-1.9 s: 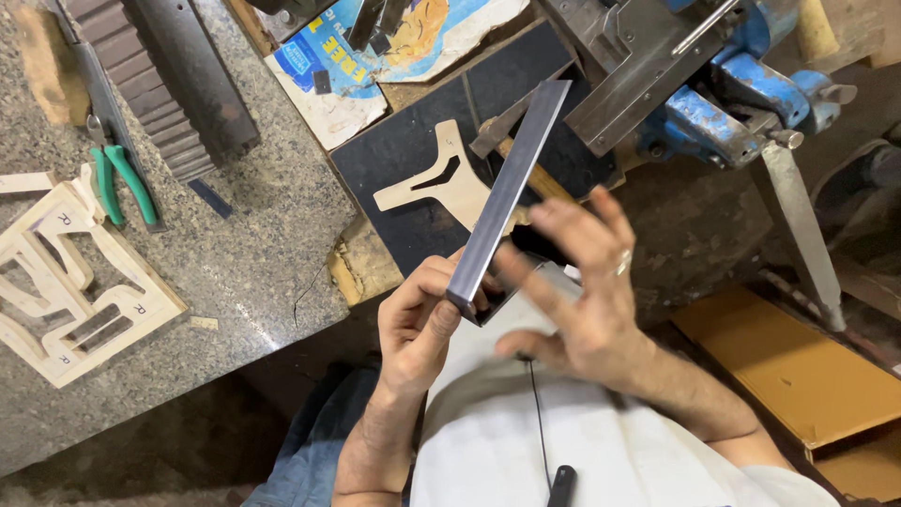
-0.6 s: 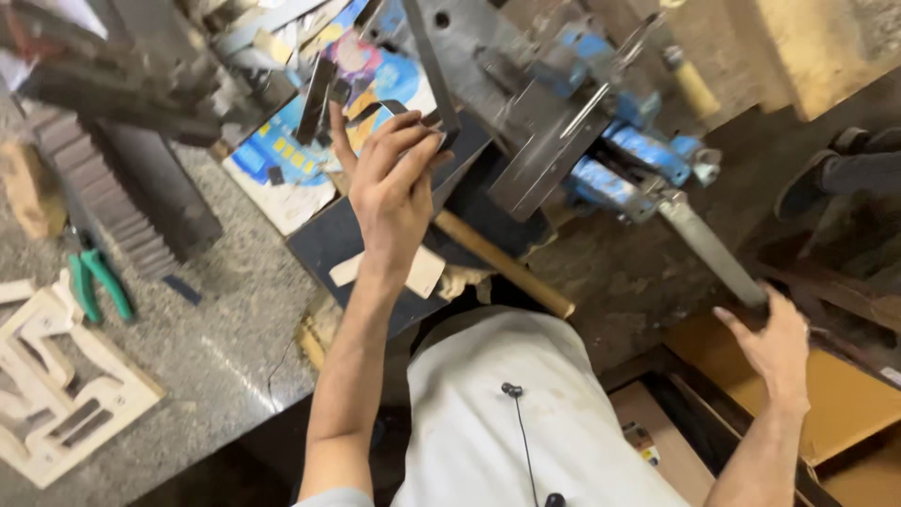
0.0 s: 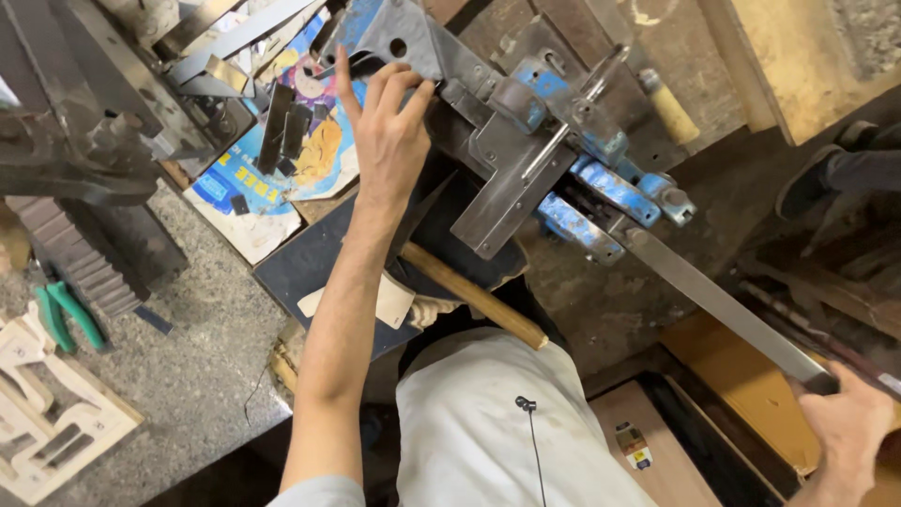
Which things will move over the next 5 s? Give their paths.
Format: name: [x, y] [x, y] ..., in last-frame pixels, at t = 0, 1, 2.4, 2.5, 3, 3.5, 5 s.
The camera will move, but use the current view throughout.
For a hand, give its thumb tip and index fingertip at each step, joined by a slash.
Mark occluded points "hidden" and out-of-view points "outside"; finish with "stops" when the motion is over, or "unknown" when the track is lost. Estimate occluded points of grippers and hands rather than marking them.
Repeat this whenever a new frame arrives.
bent steel strip: [408, 63] [430, 53] [211, 313] [193, 321] [234, 313] [263, 371] [279, 433]
Y-shaped plywood template: [383, 296] [383, 296] [383, 296] [359, 288] [381, 265] [404, 307] [452, 376]
long steel lever of the blue bender: [725, 307] [717, 303] [697, 346] stops
left hand: [420, 91]/[428, 83] [414, 96]/[429, 76] [228, 346]/[223, 338] [211, 350]/[213, 341] [219, 366]/[238, 356] [243, 417]/[250, 394] [268, 468]/[253, 444]
right hand: [793, 374]/[817, 365] [774, 361]/[791, 343] [388, 375]/[371, 345] [355, 371]/[325, 331] [360, 319]/[340, 298] [314, 416]/[278, 394] [373, 454]/[411, 419]

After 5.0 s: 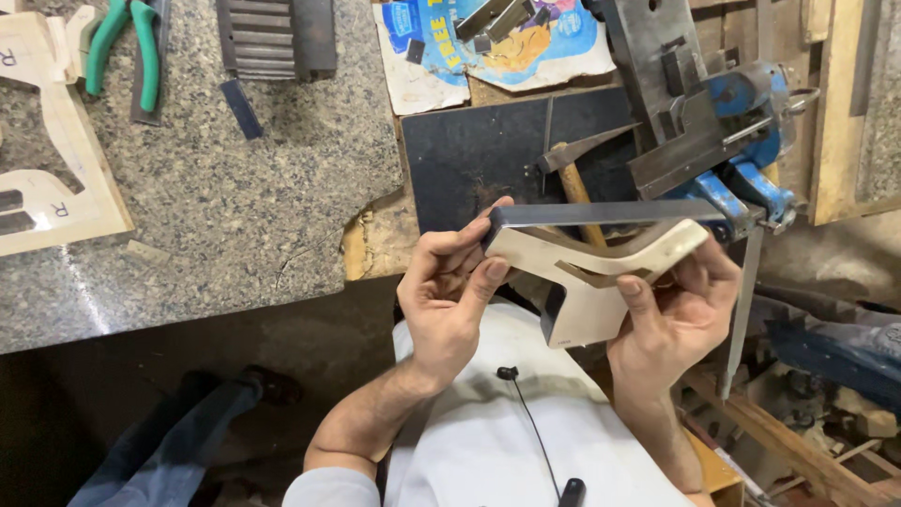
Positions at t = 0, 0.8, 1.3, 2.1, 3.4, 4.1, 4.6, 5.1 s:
bent steel strip: [570, 214] [498, 163] [547, 173] outside [666, 9] [695, 46] [581, 253] [429, 230]
Y-shaped plywood template: [591, 275] [537, 211] [493, 176] stops
long steel lever of the blue bender: [742, 310] [742, 310] [742, 310] [728, 296] [674, 315] [733, 302] [752, 331] [752, 331]
left hand: [495, 264]/[484, 232] [454, 202]/[439, 172] [508, 222]/[493, 184] [714, 88]/[765, 67] [628, 36]/[663, 26] [667, 138]/[724, 122] [530, 293]/[556, 274] [393, 242]/[381, 209]
right hand: [623, 278]/[694, 245] [569, 217]/[610, 185] [537, 244]/[538, 215] [736, 328]/[753, 327] [706, 366]/[712, 365] [737, 336]/[756, 322] [608, 238]/[600, 223] [473, 233]/[478, 222]

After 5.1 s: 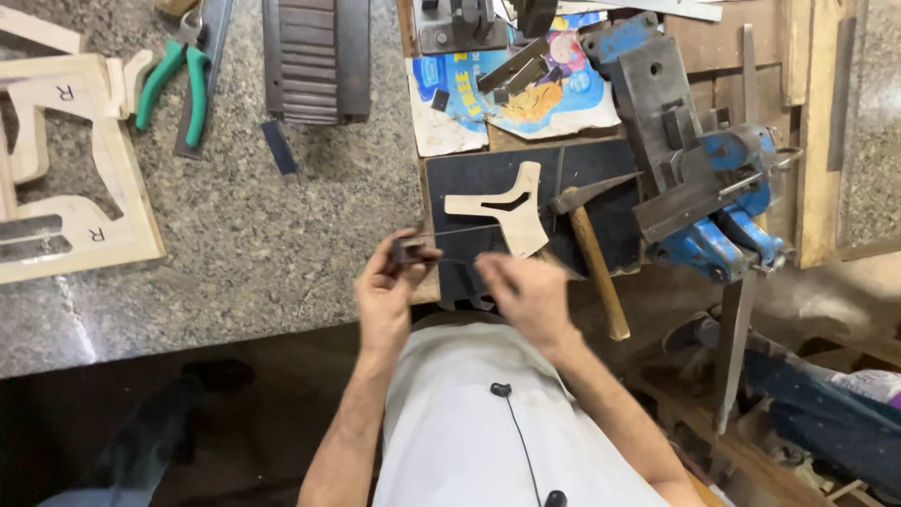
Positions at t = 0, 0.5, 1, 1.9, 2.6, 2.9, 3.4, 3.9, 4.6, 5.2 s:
bent steel strip: [448, 251] [392, 243] [470, 236] [500, 264] [504, 237] [502, 231] [512, 241] [524, 199] [716, 101] [681, 72]
Y-shaped plywood template: [510, 206] [532, 203] [518, 253] [547, 280] [560, 266] [557, 263] [563, 269] [541, 243] [499, 232] [499, 232]
long steel lever of the blue bender: [732, 352] [732, 352] [732, 352] [732, 352] [732, 352] [732, 352] [732, 352] [732, 352] [690, 346] [665, 371]
left hand: [414, 259]/[406, 230] [373, 255]/[362, 223] [438, 272]/[433, 238] [426, 321]/[477, 260] [436, 272]/[453, 232] [437, 260]/[451, 253] [447, 276]/[457, 264] [520, 288]/[512, 270] [672, 144]/[685, 139] [645, 102]/[667, 100]
right hand: [488, 256]/[493, 246] [510, 237]/[538, 178] [503, 291]/[528, 225] [535, 302]/[583, 245] [544, 295]/[595, 233] [526, 295]/[592, 234] [541, 290]/[602, 235] [527, 266]/[558, 226] [682, 383]/[704, 384] [701, 430]/[715, 436]

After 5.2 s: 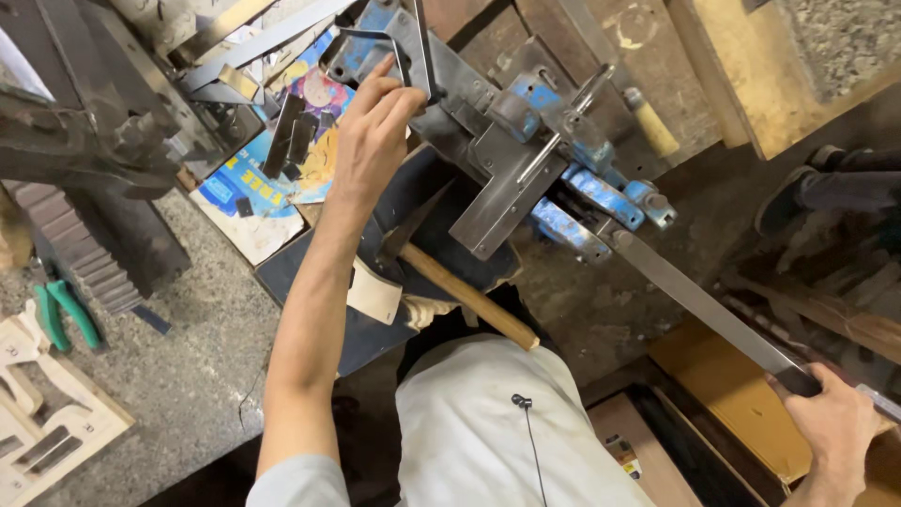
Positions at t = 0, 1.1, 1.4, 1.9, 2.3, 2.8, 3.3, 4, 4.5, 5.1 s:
bent steel strip: [421, 49] [422, 60] [432, 54] [291, 193] [117, 359] [148, 392] [153, 435] [184, 476] [339, 480] outside
Y-shaped plywood template: [369, 286] [369, 286] [369, 286] [369, 286] [369, 286] [290, 375] [191, 431] [216, 461] [308, 448] [386, 414]
long steel lever of the blue bender: [711, 310] [686, 323] [686, 312] [657, 318] [695, 335] stops
left hand: [408, 106]/[420, 98] [420, 107]/[436, 82] [428, 109]/[444, 88] [319, 264]/[306, 276] [112, 431]/[94, 415] [147, 434]/[134, 419] [158, 472]/[150, 452] outside outside outside
right hand: [770, 378]/[800, 378] [721, 364]/[753, 360] [721, 372]/[750, 370] [656, 331]/[675, 318] [353, 341]/[331, 298] [300, 409]/[243, 390] [222, 447]/[132, 451] [257, 445]/[174, 475] [318, 433]/[303, 404] [375, 375]/[359, 350]

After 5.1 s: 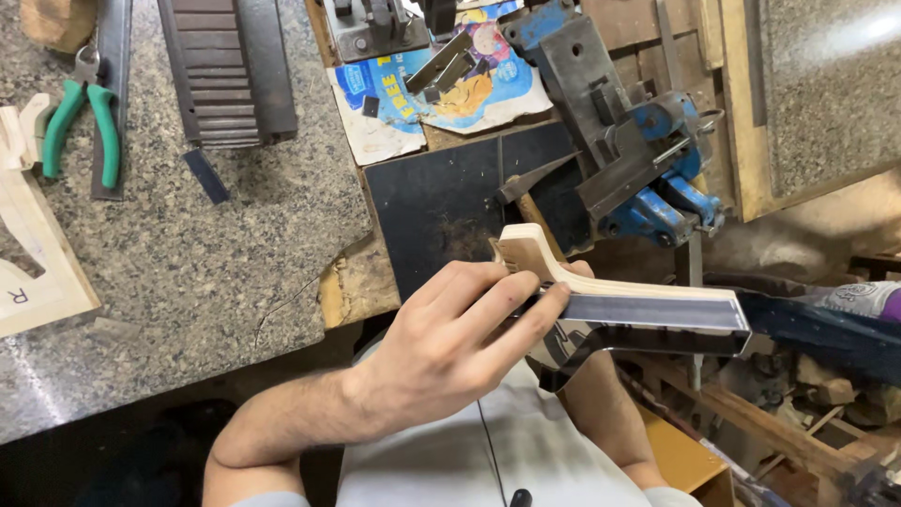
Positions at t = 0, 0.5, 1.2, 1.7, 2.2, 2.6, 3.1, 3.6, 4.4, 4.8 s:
bent steel strip: [648, 313] [628, 269] [561, 151] [562, 239] [494, 234] [425, 232] [407, 218] [471, 224] [510, 242] [514, 243]
Y-shaped plywood template: [570, 282] [549, 256] [510, 202] stops
left hand: [514, 326]/[560, 281] [503, 292]/[553, 246] [482, 201]/[513, 167] [536, 230]/[563, 211] [491, 276]/[492, 246] [445, 269]/[436, 260] [428, 253]/[428, 261] [487, 292]/[493, 300] [511, 299]/[520, 248] [529, 298]/[541, 255]
right hand: [544, 258]/[516, 242] [543, 234]/[513, 220] [545, 229]/[545, 209] [566, 231]/[561, 222] [510, 234]/[505, 228] [467, 247]/[455, 242] [449, 251]/[429, 241] [483, 267]/[469, 256] [508, 279]/[501, 271] [530, 283]/[522, 269]

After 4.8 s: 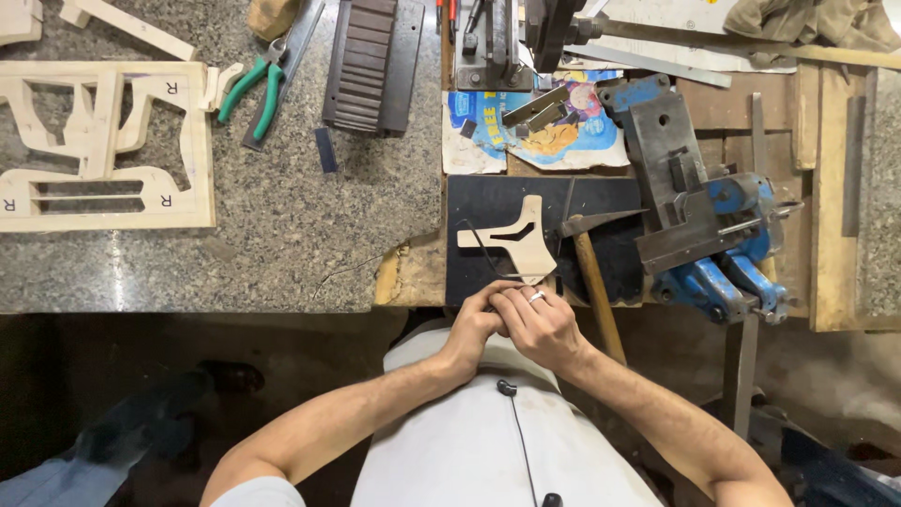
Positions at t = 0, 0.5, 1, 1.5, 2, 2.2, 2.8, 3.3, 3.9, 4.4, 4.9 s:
bent steel strip: [500, 270] [508, 268] [513, 267] [530, 242] [491, 240] [474, 241] [426, 244] [469, 240] [469, 246] [472, 271] [483, 286]
Y-shaped plywood template: [518, 237] [518, 237] [518, 237] [518, 237] [518, 237] [518, 237] [551, 209] [510, 234] [512, 243] [512, 280] [515, 308]
left hand: [504, 327]/[525, 292] [511, 320]/[528, 286] [523, 328]/[540, 305] [480, 256]/[486, 241] [495, 272]/[487, 224] [441, 249]/[445, 223] [408, 248]/[426, 231] [442, 238]/[473, 238] [444, 241]/[473, 238] [453, 266]/[478, 267] [452, 281]/[480, 281]
right hand: [504, 308]/[499, 292] [511, 306]/[508, 290] [522, 306]/[519, 289] [537, 280]/[538, 271] [526, 234]/[525, 220] [571, 218]/[577, 206] [534, 246]/[584, 181] [510, 261]/[538, 194] [530, 251]/[543, 207] [532, 280]/[537, 246] [529, 317]/[541, 283]

